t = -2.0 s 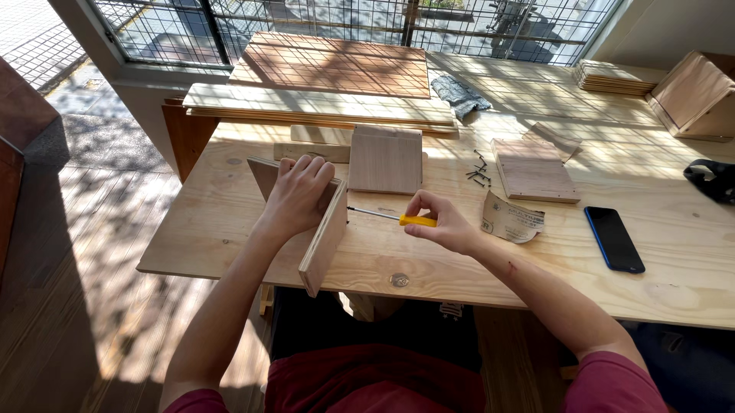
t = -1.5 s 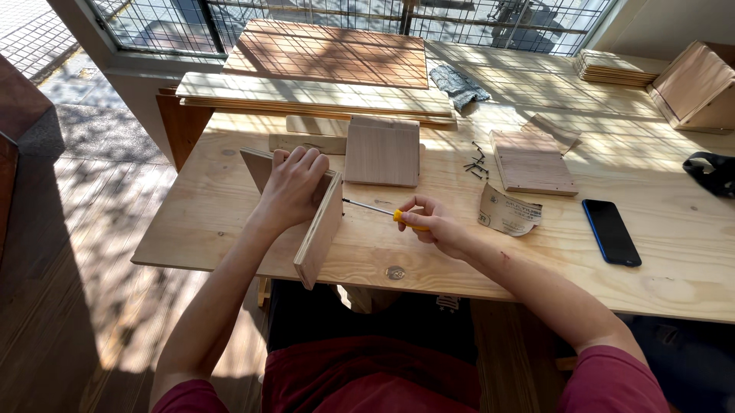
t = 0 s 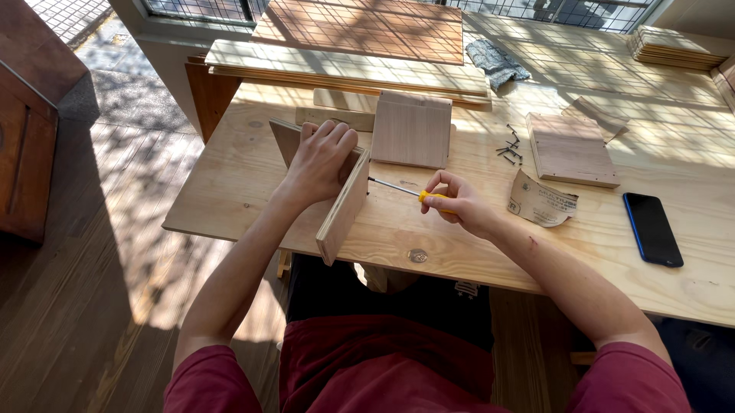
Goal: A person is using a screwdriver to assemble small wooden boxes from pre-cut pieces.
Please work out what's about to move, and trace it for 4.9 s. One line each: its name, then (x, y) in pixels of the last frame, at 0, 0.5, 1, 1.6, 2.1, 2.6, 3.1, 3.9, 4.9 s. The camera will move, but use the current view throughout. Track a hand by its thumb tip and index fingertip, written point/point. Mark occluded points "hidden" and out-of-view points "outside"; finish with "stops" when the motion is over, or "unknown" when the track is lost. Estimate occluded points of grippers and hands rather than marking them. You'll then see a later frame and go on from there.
yellow-handled screwdriver: (419, 195) (418, 195) (419, 192) (419, 196) (440, 174) (432, 186) (430, 195) (430, 192) (440, 170)
L-shaped plywood box assembly: (336, 185) (337, 184) (337, 184) (338, 184) (335, 190) (357, 181) (358, 191) (357, 167) (355, 150)
left hand: (344, 174)/(347, 152) (345, 173)/(347, 151) (346, 173)/(346, 152) (347, 172)/(348, 150) (347, 178)/(352, 148) (371, 190)/(364, 160) (363, 244)/(371, 179) (380, 195)/(366, 177) (383, 173)/(368, 161)
right hand: (425, 200)/(427, 190) (423, 194)/(427, 191) (422, 195)/(426, 187) (422, 196)/(426, 195) (443, 183)/(448, 168) (438, 195)/(440, 179) (437, 202)/(435, 186) (438, 202)/(434, 185) (446, 179)/(443, 169)

